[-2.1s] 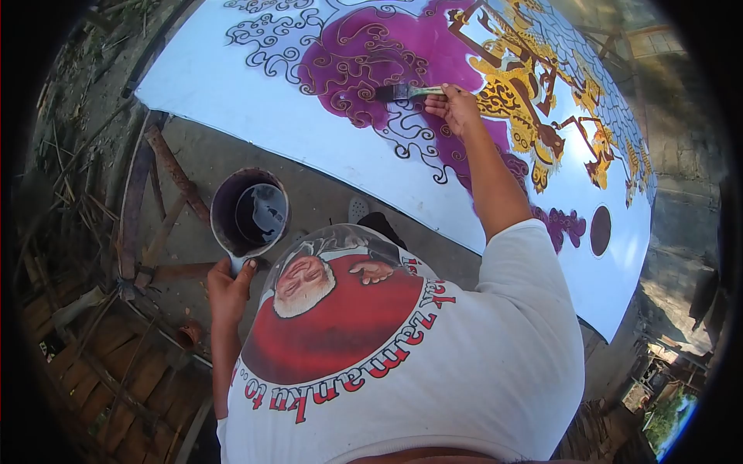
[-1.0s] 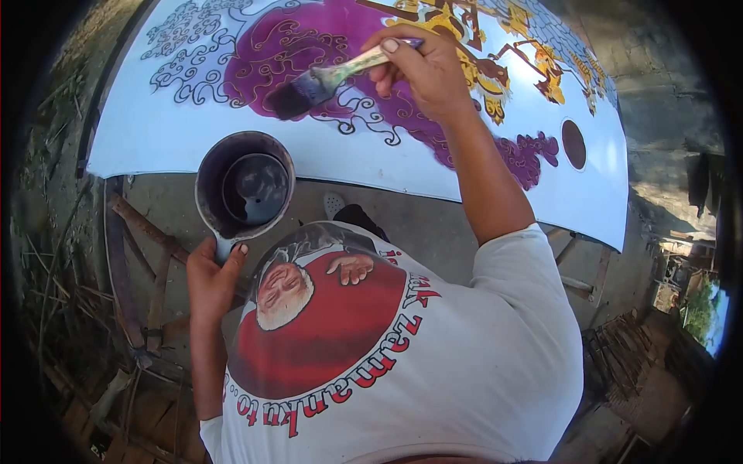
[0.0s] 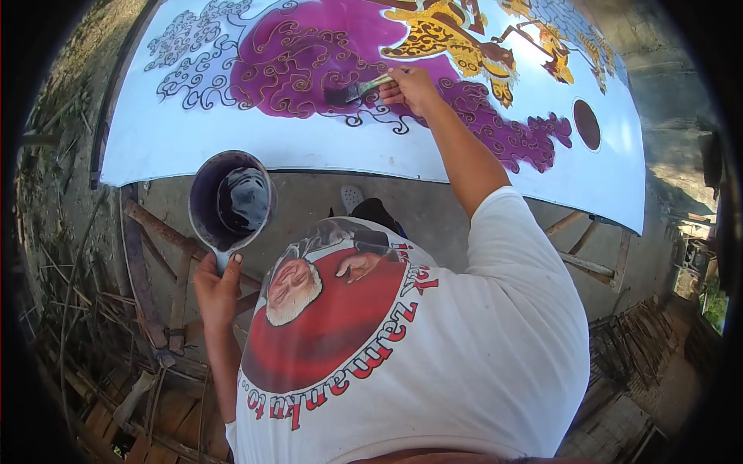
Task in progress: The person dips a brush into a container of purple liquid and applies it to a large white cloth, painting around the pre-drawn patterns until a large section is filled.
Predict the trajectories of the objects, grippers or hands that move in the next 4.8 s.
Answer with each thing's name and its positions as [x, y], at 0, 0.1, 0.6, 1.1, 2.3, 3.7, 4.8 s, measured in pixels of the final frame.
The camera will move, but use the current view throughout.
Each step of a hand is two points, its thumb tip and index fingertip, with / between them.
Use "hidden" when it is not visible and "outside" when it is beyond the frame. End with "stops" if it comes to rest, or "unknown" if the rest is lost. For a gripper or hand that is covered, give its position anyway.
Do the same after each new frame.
wide flat paintbrush: [363, 88] [389, 80] [408, 102] [434, 118] [352, 101] [176, 145] [295, 10]
purple-stained plastic dipper with handle: [231, 203] [230, 211] [231, 226] [232, 225] [239, 224] [177, 183] [134, 148]
left hand: [236, 251]/[234, 255] [235, 256]/[235, 262] [238, 266]/[240, 276] [240, 265]/[241, 274] [248, 261]/[249, 276] [172, 229]/[170, 234] [132, 184]/[134, 192]
right hand: [394, 64]/[389, 70] [404, 66]/[401, 73] [434, 75]/[428, 81] [454, 93]/[449, 100] [373, 74]/[369, 83] [186, 114]/[189, 117] outside/[312, 3]

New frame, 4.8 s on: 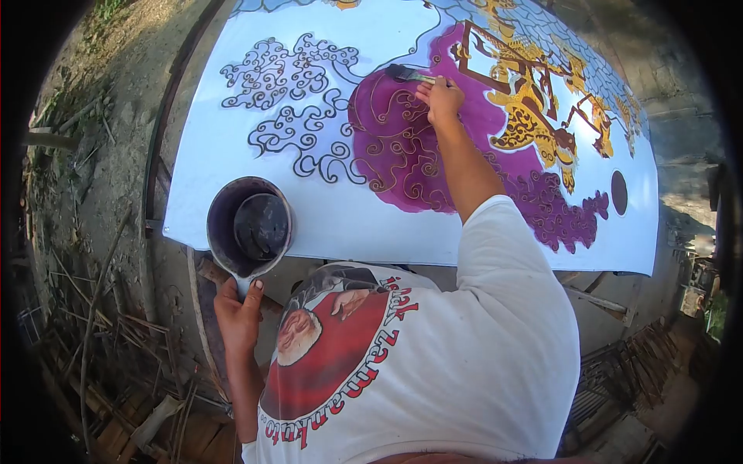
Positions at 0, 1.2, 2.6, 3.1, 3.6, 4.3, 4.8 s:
wide flat paintbrush: [417, 77] [423, 88] [455, 54] [455, 30] [452, 26] [414, 14] [392, 7]
purple-stained plastic dipper with handle: [250, 229] [250, 209] [260, 173] [240, 190] [252, 188] [245, 198] [247, 197]
left hand: [258, 279]/[257, 285] [250, 255]/[248, 263] [257, 219]/[252, 230] [240, 235]/[239, 241] [250, 232]/[246, 239] [246, 242]/[244, 246] [248, 241]/[245, 245]
right hand: [441, 72]/[435, 73] [446, 86]/[441, 88] [472, 56]/[468, 58] [469, 34]/[465, 35] [467, 29]/[461, 31] [432, 14]/[425, 15] [407, 4]/[404, 6]

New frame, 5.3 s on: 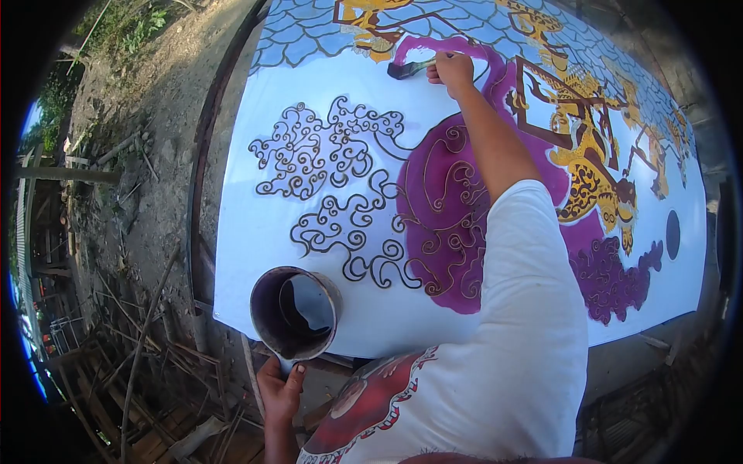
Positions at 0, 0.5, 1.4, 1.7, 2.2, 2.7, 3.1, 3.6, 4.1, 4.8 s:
wide flat paintbrush: [418, 66] [393, 76] [385, 79] [409, 111] [383, 224] [425, 81] [359, 71] [334, 66] [310, 78] [272, 82]
purple-stained plastic dipper with handle: [295, 313] [296, 317] [286, 322] [302, 296] [336, 237] [291, 262] [277, 296] [268, 310] [259, 320] [254, 318]
left hand: [301, 360]/[299, 359] [300, 365]/[299, 364] [292, 369]/[292, 365] [303, 345]/[294, 354] [336, 286]/[317, 304] [299, 311]/[292, 323] [286, 348]/[283, 349] [279, 360]/[278, 355] [271, 367]/[272, 365] [267, 365]/[268, 362]
right hand: [437, 51]/[432, 57] [411, 64]/[404, 72] [397, 67]/[397, 72] [429, 83]/[423, 93] [403, 207]/[394, 212] [443, 75]/[435, 77] [376, 60]/[370, 66] [345, 56]/[339, 63] [323, 62]/[319, 68] [280, 71]/[275, 79]

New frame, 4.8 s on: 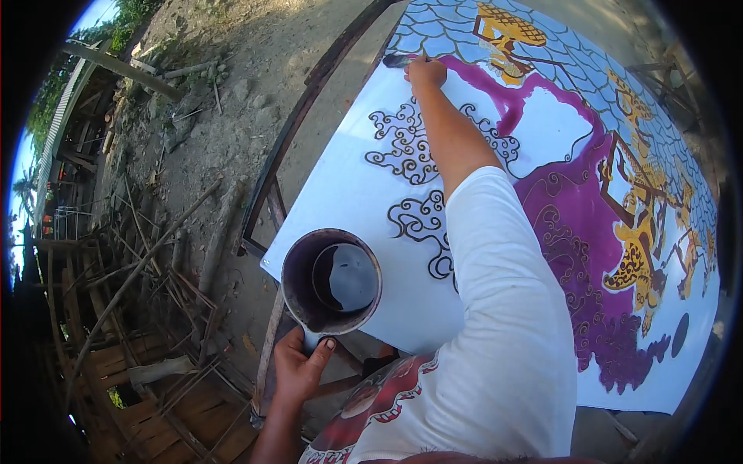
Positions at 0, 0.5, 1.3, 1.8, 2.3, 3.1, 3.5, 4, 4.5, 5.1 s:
wide flat paintbrush: [407, 60] [390, 99] [436, 101] [432, 68] [392, 91] [422, 88] [442, 149] [412, 241] [463, 143] [422, 139]
purple-stained plastic dipper with handle: [331, 283] [335, 252] [346, 214] [332, 266] [319, 288] [322, 291] [331, 280] [380, 247] [364, 250] [324, 306]
left hand: [331, 338]/[326, 334] [329, 305]/[322, 311] [343, 263]/[332, 278] [328, 321]/[322, 321] [318, 339]/[315, 337] [318, 343]/[316, 339] [324, 331]/[320, 330] [371, 296]/[346, 309] [356, 302]/[343, 309] [321, 358]/[320, 351]
right hand: [419, 54]/[411, 59] [424, 61]/[411, 75] [471, 95]/[457, 96] [453, 60]/[447, 62] [412, 60]/[409, 67] [433, 73]/[431, 79] [445, 114]/[447, 126] [419, 224]/[415, 223] [491, 130]/[481, 132] [443, 115]/[439, 120]

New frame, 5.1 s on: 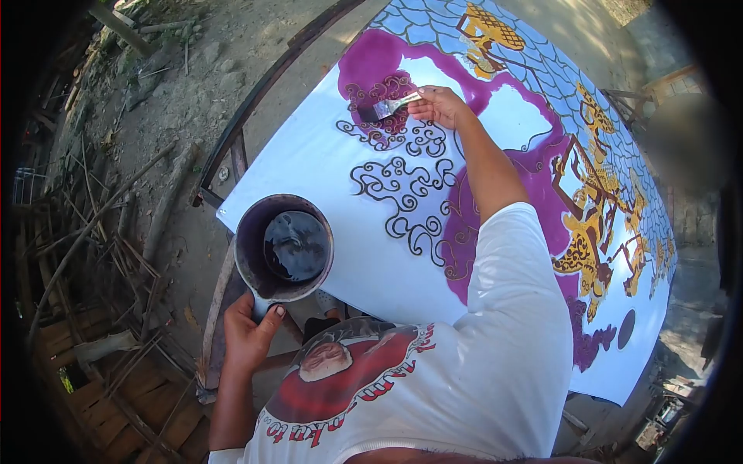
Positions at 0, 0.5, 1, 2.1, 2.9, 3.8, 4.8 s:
wide flat paintbrush: [392, 106] [372, 99] [404, 123] [362, 107] [387, 249] [391, 158] [422, 236]
purple-stained plastic dipper with handle: [284, 248] [276, 263] [271, 266] [288, 259] [354, 247] [293, 285] [293, 285]
left hand: [279, 305]/[277, 299] [271, 317]/[269, 313] [270, 320]/[266, 316] [282, 312]/[276, 314] [335, 297]/[315, 300] [290, 337]/[287, 334] [278, 331]/[275, 330]
right hand: [418, 86]/[412, 92] [395, 80]/[390, 85] [428, 98]/[422, 105] [383, 84]/[379, 90] [399, 233]/[393, 233] [421, 146]/[413, 149] [461, 220]/[450, 222]

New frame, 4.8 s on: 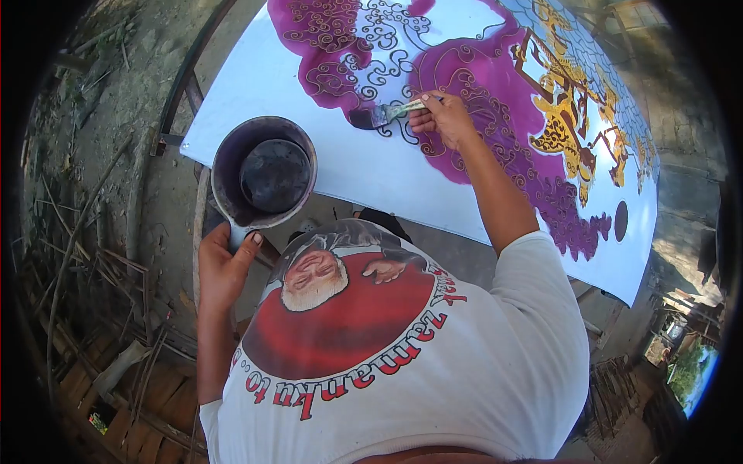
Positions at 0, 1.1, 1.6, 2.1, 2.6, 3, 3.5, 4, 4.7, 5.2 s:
wide flat paintbrush: [392, 113] [431, 139] [447, 162] [454, 166] [488, 199] [516, 219] [468, 182] [444, 114] [431, 122] [424, 115]
purple-stained plastic dipper with handle: [264, 174] [298, 155] [260, 169] [263, 169] [273, 164] [281, 162] [286, 162] [304, 165] [303, 150] [290, 151]
left hand: [256, 231]/[253, 234] [281, 204]/[273, 208] [246, 222]/[244, 226] [245, 219]/[241, 227] [250, 215]/[248, 218] [256, 212]/[254, 216] [262, 212]/[256, 219] [286, 217]/[277, 223] [288, 203]/[281, 207] [280, 205]/[275, 210]
right hand: [428, 88]/[418, 94] [475, 136]/[464, 135] [476, 150]/[466, 152] [493, 161]/[481, 164] [530, 193]/[521, 197] [545, 210]/[536, 214] [503, 179]/[491, 181] [483, 104]/[466, 107] [475, 123]/[459, 122] [455, 99]/[446, 105]

